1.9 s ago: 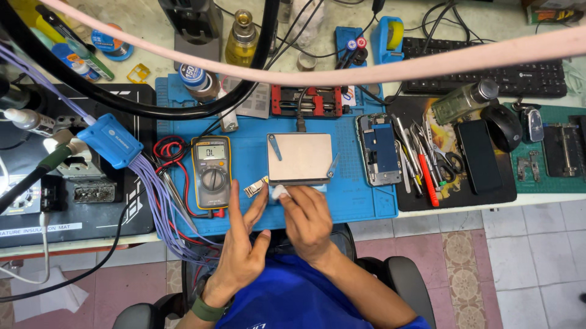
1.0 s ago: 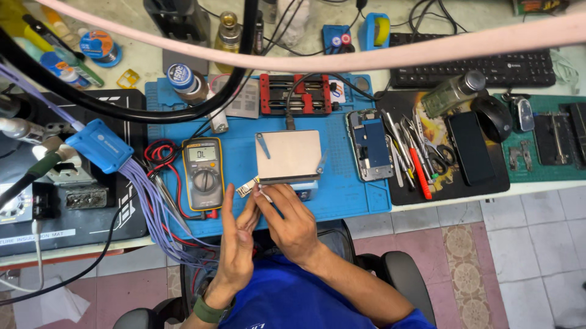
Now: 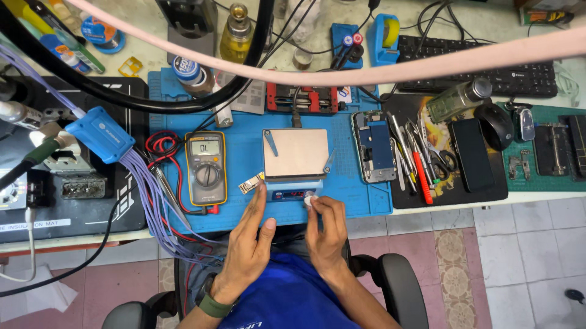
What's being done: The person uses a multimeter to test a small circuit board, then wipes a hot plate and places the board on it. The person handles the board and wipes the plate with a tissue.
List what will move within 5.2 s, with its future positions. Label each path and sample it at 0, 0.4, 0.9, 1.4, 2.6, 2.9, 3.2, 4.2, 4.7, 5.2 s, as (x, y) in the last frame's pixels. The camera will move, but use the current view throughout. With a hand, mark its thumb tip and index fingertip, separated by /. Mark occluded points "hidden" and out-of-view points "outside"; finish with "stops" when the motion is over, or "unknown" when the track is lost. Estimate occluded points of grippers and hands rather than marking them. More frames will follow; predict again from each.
crumpled white tissue: (309, 199) (322, 200) (268, 208) (265, 203) (308, 190) (296, 190) (263, 186) (261, 203) (267, 203) (319, 195)
left hand: (271, 218)/(261, 185) (266, 215)/(264, 188) (238, 219)/(243, 195) (243, 214)/(247, 194) (252, 214)/(251, 196) (257, 212)/(252, 192) (249, 210)/(245, 190) (239, 208)/(238, 194) (240, 208)/(240, 195) (268, 201)/(260, 182)
right hand: (310, 205)/(313, 199) (323, 202)/(327, 194) (272, 212)/(272, 201) (269, 219)/(268, 206) (312, 195)/(318, 187) (296, 195)/(299, 185) (258, 189)/(268, 183) (266, 219)/(262, 207) (272, 220)/(266, 207) (318, 199)/(322, 193)

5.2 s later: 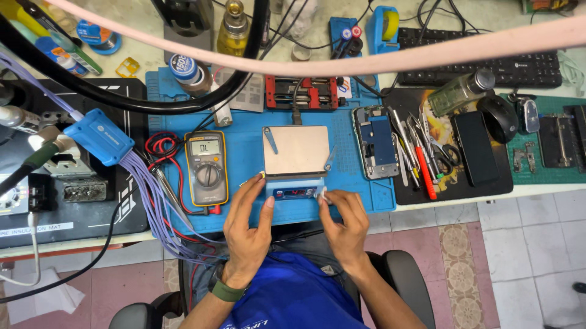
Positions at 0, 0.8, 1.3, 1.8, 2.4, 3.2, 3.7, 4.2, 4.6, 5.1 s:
crumpled white tissue: (321, 193) (329, 187) (321, 187) (274, 185) (325, 184) (362, 169) (280, 238) (344, 155) (347, 146) (351, 154)
left hand: (270, 200)/(262, 181) (271, 200)/(269, 186) (273, 200)/(270, 188) (264, 200)/(262, 184) (271, 202)/(270, 186) (268, 201)/(268, 189) (254, 258)/(262, 235) (340, 175)/(329, 156) (337, 175)/(330, 164) (339, 182)/(328, 175)
right hand: (321, 197)/(324, 191) (325, 196)/(330, 182) (317, 191)/(324, 182) (271, 193)/(277, 187) (323, 186)/(328, 184) (369, 177)/(374, 165) (294, 241)/(298, 233) (348, 161)/(352, 149) (344, 149)/(350, 143) (352, 160)/(356, 153)

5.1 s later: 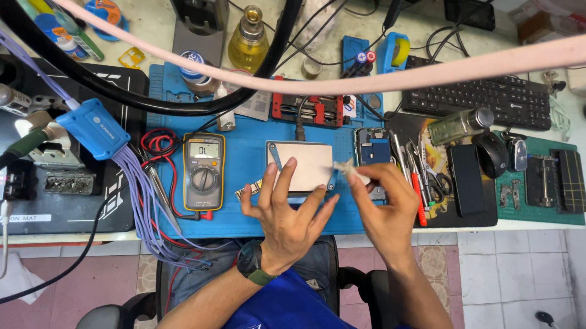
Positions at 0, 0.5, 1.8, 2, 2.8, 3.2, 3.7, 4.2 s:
crumpled white tissue: (349, 170) (327, 171) (275, 158) (317, 177) (323, 164) (325, 158) (330, 201) (394, 203)
left hand: (332, 197)/(323, 188) (328, 193)/(327, 185) (259, 158)/(285, 131) (257, 162)/(283, 128) (247, 164)/(262, 140) (260, 178)/(269, 154) (263, 182)/(264, 159) (330, 222)/(318, 167)
right hand: (349, 176)/(354, 170) (330, 174)/(334, 165) (283, 168)/(286, 160) (328, 188)/(326, 180) (319, 212)/(322, 165) (335, 170)/(336, 158) (340, 203)/(329, 193) (378, 193)/(383, 181)

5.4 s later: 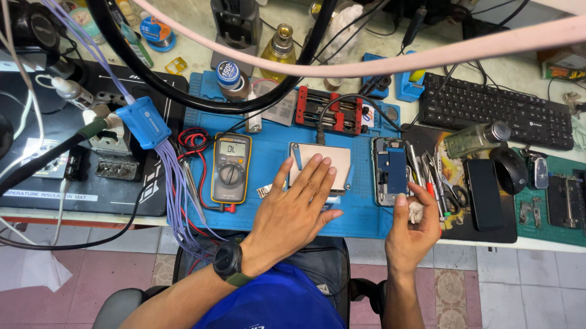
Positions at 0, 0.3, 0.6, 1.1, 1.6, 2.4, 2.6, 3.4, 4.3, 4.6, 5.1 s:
crumpled white tissue: (416, 212) (411, 202) (326, 149) (361, 168) (316, 149) (301, 155) (277, 268) (179, 242) hidden hidden hidden
left hand: (338, 215)/(330, 170) (335, 212)/(332, 181) (276, 164)/(276, 150) (269, 172)/(271, 162) (264, 179)/(266, 169) (287, 165)/(295, 150) (328, 192)/(328, 160) (177, 240)/(170, 234) (218, 180)/(218, 179) (205, 192)/(206, 190) (160, 214)/(164, 206)
right hand: (401, 196)/(411, 184) (399, 190)/(410, 186) (326, 151)/(329, 134) (358, 174)/(365, 166) (325, 154)/(319, 140) (312, 177)/(302, 155) (302, 276)/(295, 267) (301, 254)/(291, 241) (312, 255)/(307, 247) (311, 254)/(306, 247) (401, 190)/(400, 182)

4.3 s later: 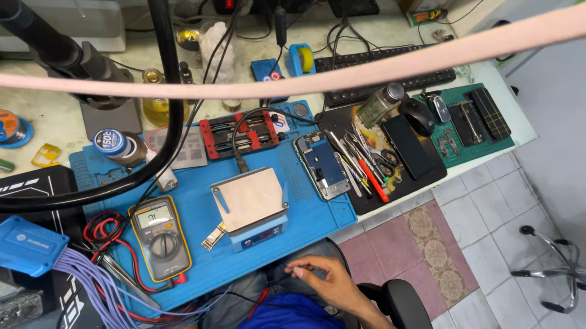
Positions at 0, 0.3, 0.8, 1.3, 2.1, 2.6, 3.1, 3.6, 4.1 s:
left hand: (172, 242)/(172, 241) (164, 260)/(165, 257) (121, 313)/(121, 302) (175, 295)/(159, 289) (236, 208)/(225, 200) (234, 215)/(239, 204) (241, 218)/(236, 209) (250, 207)/(241, 198) (280, 300)/(288, 292)
right hand: (298, 272)/(289, 267) (296, 273)/(288, 268) (348, 176)/(344, 168) (315, 194)/(313, 178) (292, 202)/(291, 188) (288, 201)/(291, 195) (288, 199)/(294, 195) (276, 232)/(266, 205) (361, 211)/(350, 210)

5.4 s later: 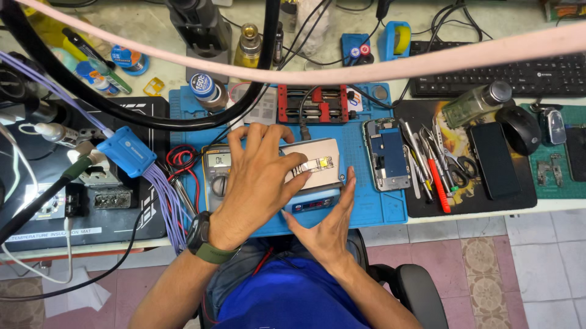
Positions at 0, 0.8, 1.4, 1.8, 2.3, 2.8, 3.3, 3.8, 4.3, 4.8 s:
small circuit board: (312, 166) (312, 170) (314, 174) (324, 172) (319, 167) (325, 167) (325, 168) (324, 169) stops
left hand: (309, 179)/(302, 164) (290, 173)/(292, 162) (293, 169)/(298, 162) (328, 189)/(319, 167) (320, 178)/(314, 161) (325, 178)/(319, 160) (326, 178)/(318, 162) (325, 180)/(315, 164) (318, 182)/(311, 161) (316, 184)/(315, 165)
right hand: (286, 214)/(356, 180) (322, 175)/(322, 164) (327, 177)/(326, 166) (357, 168)/(362, 157) (345, 172)/(348, 154) (346, 174)/(346, 154) stops

